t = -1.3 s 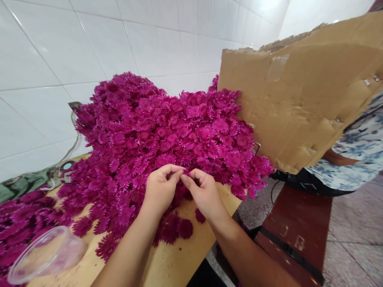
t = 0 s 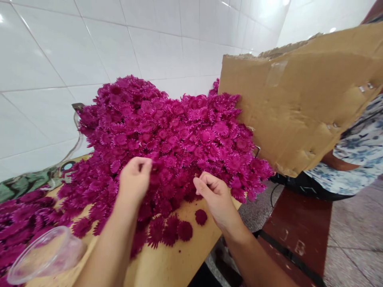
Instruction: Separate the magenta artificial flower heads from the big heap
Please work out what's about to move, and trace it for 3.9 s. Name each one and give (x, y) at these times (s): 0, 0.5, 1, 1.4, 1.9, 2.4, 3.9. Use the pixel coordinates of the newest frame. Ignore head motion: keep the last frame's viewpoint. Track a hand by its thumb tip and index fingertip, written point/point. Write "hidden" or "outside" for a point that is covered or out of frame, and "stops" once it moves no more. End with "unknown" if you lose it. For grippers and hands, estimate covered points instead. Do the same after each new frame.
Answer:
magenta artificial flower head: (154, 163) (184, 177) (179, 184) (176, 184) (172, 181) (173, 179) (130, 168)
left hand: (157, 164)/(156, 168) (190, 180)/(189, 182) (184, 178)/(176, 192) (179, 176)/(175, 188) (175, 179)/(172, 188) (173, 172)/(162, 187) (128, 163)/(127, 163)
right hand: (194, 178)/(200, 194) (180, 184)/(186, 181) (176, 183)/(178, 180) (173, 182)/(176, 181) (176, 182)/(173, 177) (176, 176)/(175, 180) (175, 182)/(183, 190)

